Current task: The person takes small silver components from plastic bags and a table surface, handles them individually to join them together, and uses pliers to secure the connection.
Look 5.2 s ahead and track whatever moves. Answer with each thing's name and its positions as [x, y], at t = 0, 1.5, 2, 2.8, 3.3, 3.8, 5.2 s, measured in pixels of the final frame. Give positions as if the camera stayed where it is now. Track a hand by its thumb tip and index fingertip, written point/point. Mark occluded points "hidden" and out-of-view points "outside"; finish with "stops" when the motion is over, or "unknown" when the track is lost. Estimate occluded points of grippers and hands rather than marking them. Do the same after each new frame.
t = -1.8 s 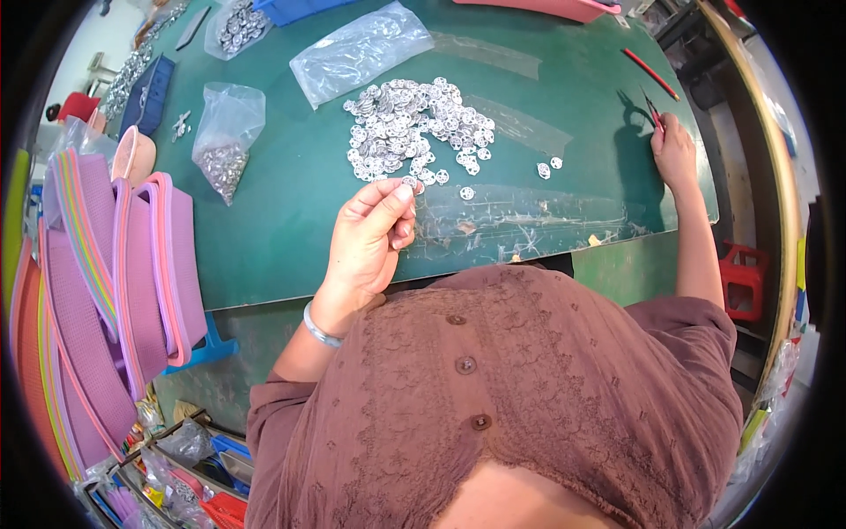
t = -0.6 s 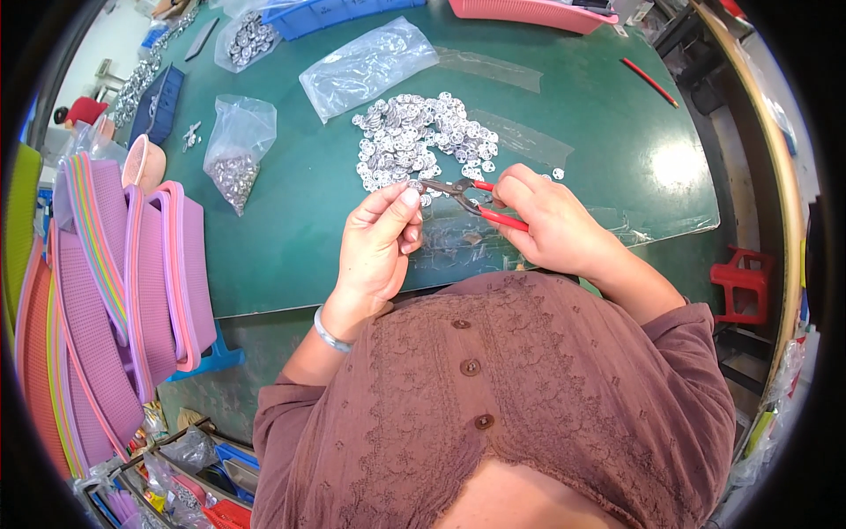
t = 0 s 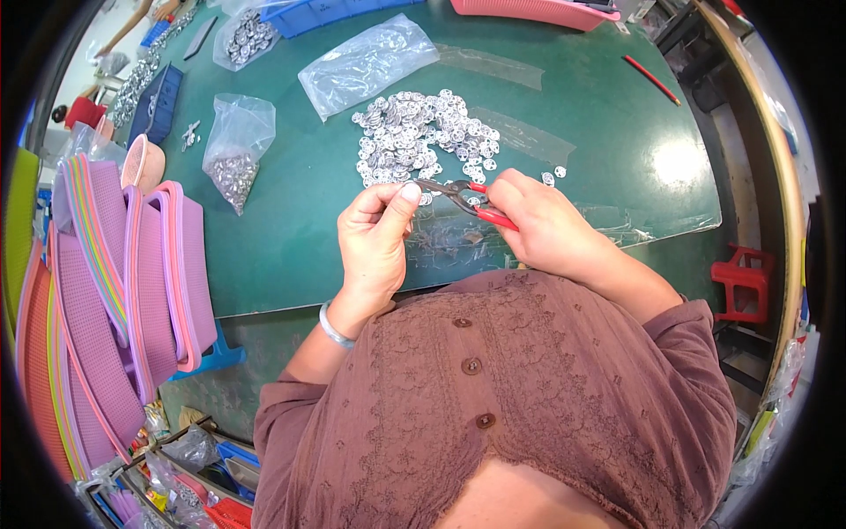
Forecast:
red-handled pliers: [471, 198] [467, 196] [471, 190] [469, 186] [464, 189] [581, 142] [641, 152]
bunch of joined silver components: [414, 184] [412, 176] [411, 173] [406, 168] [406, 172] [412, 170] [398, 208]
left hand: [412, 191]/[413, 192] [409, 181]/[409, 185] [405, 176]/[407, 181] [401, 178]/[408, 174] [401, 177]/[407, 179] [407, 171]/[420, 171] [400, 179]/[415, 174]
right hand: [494, 220]/[498, 204] [489, 217]/[486, 200] [484, 213]/[483, 194] [481, 208]/[488, 192] [488, 210]/[479, 187] [579, 168]/[595, 149] [550, 185]/[547, 175]

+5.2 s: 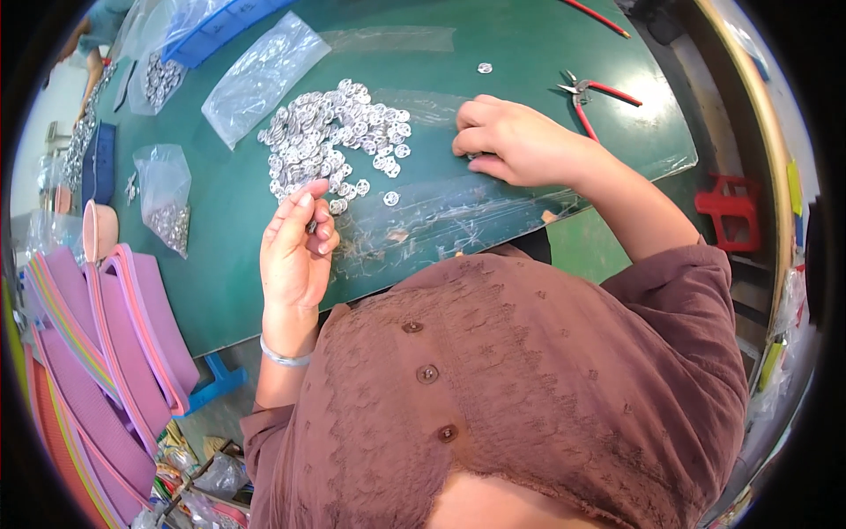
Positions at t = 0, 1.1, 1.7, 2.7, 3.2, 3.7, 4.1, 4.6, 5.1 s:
bunch of joined silver components: [312, 225] [319, 242] [318, 241] [319, 244] [320, 247] [318, 250] [324, 249] [336, 250] [348, 249]
small silver disc: [391, 198] [391, 198] [391, 198] [391, 198] [391, 198] [391, 198] [390, 197] [366, 202] [352, 215]
small silver disc: hidden hidden hidden [400, 178] [401, 180] [502, 152] [496, 153] hidden hidden
left hand: [306, 195]/[323, 182] [309, 219]/[325, 205] [308, 218]/[326, 204] [310, 221]/[327, 207] [311, 224]/[328, 210] [309, 227]/[326, 213] [315, 225]/[334, 212] [332, 222]/[349, 212] [349, 217]/[364, 221]
right hand: [480, 156]/[474, 145] [418, 147]/[419, 141] [492, 142]/[494, 137] [454, 166]/[454, 155] [411, 177]/[409, 169] [505, 144]/[498, 139] [402, 197]/[399, 184] [383, 201]/[376, 191] [376, 204]/[354, 185]

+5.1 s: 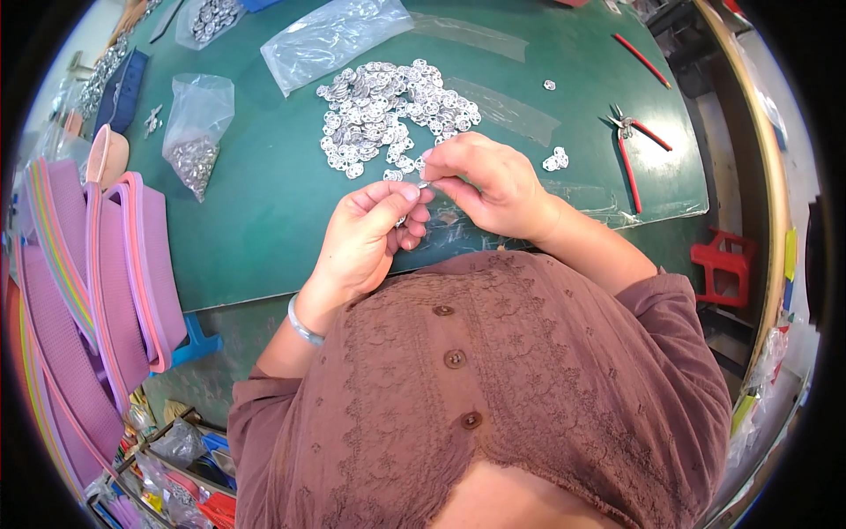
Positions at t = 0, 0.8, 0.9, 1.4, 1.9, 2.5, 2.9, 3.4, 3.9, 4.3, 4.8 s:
bunch of joined silver components: [400, 220] [415, 196] [417, 197] [417, 197] [413, 198] [409, 217] [406, 219] [371, 210] [362, 215] [362, 215] [376, 217]
left hand: [410, 187]/[423, 195] [415, 190]/[418, 185] [417, 191]/[420, 186] [414, 188]/[420, 186] [412, 185]/[419, 187] [410, 184]/[430, 196] [409, 189]/[427, 191] [361, 188]/[383, 183] [363, 189]/[375, 181] [366, 183]/[375, 178] [377, 177]/[397, 192]
right hand: [440, 181]/[431, 156] [446, 172]/[433, 165] [440, 175]/[430, 174] [438, 173]/[434, 182] [434, 180]/[423, 175] [432, 178]/[425, 185] [431, 175]/[420, 178] [413, 158]/[404, 150] [406, 159]/[400, 150] [398, 156]/[394, 150] [404, 167]/[402, 169]

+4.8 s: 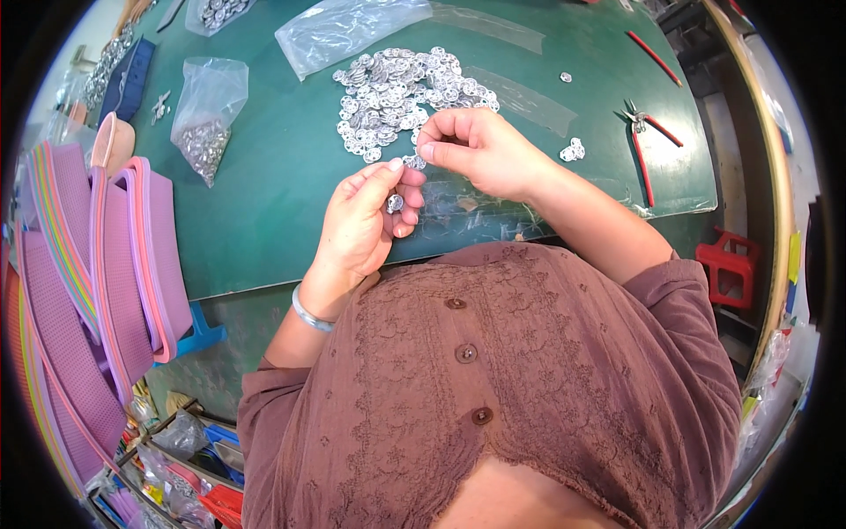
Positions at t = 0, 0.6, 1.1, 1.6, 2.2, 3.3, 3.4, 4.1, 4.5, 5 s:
bunch of joined silver components: [394, 202] [409, 207] [410, 206] [413, 207] [422, 208] [420, 210] [420, 208] [421, 201] [422, 198] [387, 190]
small silver disc: [419, 153] [424, 167] [422, 162] [425, 165] [440, 166] [435, 166] [436, 167] [433, 167] [435, 173] [386, 181]
left hand: [396, 161]/[416, 177] [409, 171]/[431, 182] [409, 168]/[430, 176] [410, 167]/[436, 178] [429, 173]/[445, 182] stops
right hand: [423, 152]/[420, 154] [427, 149]/[419, 161] [435, 145]/[424, 158] [433, 159]/[429, 165] [444, 160]/[437, 165] [446, 159]/[438, 162] [446, 159]/[438, 162] [450, 168]/[437, 161] [448, 174]/[440, 169] [433, 156]/[435, 144]

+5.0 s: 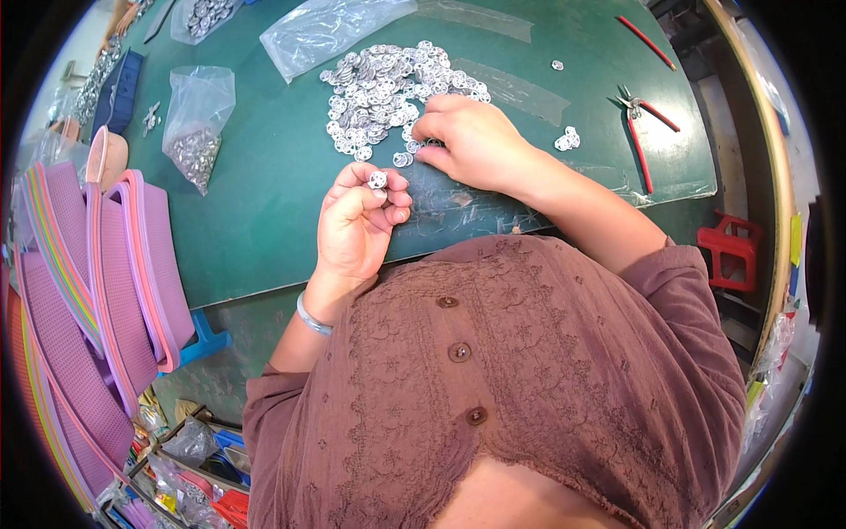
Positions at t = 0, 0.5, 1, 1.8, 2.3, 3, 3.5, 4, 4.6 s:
bunch of joined silver components: [379, 189] [381, 199] [385, 207] [406, 202] [408, 174] [394, 171] [395, 172] hidden hidden
small silver disc: [412, 145] [412, 147] [410, 147] [428, 173] [416, 169] [391, 156] stops
left hand: [377, 184]/[377, 178] [375, 179]/[376, 174] [391, 174]/[397, 166] [413, 172]/[419, 166] [407, 167]/[408, 163] [392, 167]/[392, 170] [394, 168]/[397, 168] unknown
right hand: [425, 151]/[426, 140] [426, 150]/[424, 140] [420, 148]/[421, 143] [424, 158]/[424, 160] [423, 164]/[420, 164] [405, 149]/[406, 160] stops

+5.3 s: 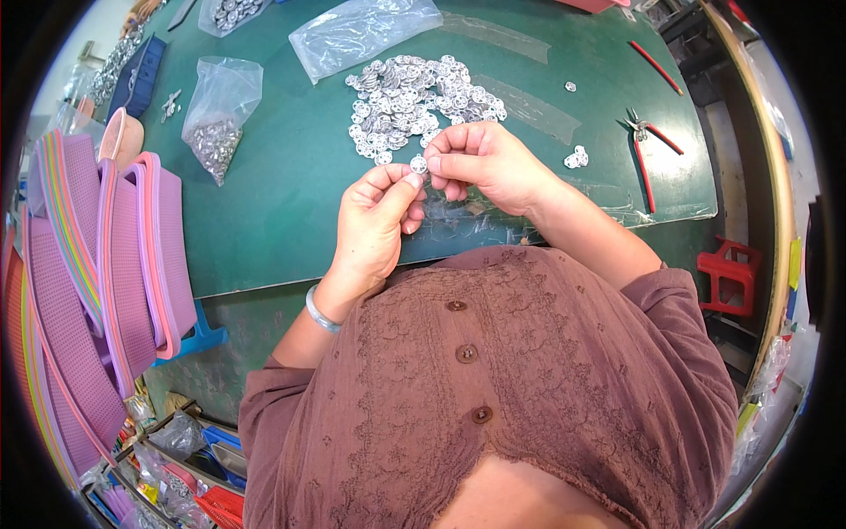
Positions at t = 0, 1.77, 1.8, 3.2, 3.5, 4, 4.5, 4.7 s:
bunch of joined silver components: [416, 179] [408, 212] [408, 212] [387, 207] [401, 209] [408, 194] [410, 205] [406, 211]
small silver disc: hidden hidden hidden [454, 158] [446, 162] [423, 168] stops
left hand: [414, 174]/[417, 176] [413, 177]/[420, 185] [413, 178]/[420, 185] [386, 188]/[395, 176] [413, 188]/[418, 177] [412, 174]/[414, 172] [414, 177]/[418, 178] [412, 176]/[428, 185]
right hand: [431, 160]/[430, 168] [431, 175]/[424, 172] [431, 174]/[424, 170] [465, 159]/[460, 152] [451, 161]/[452, 160] [439, 164]/[438, 168] stops

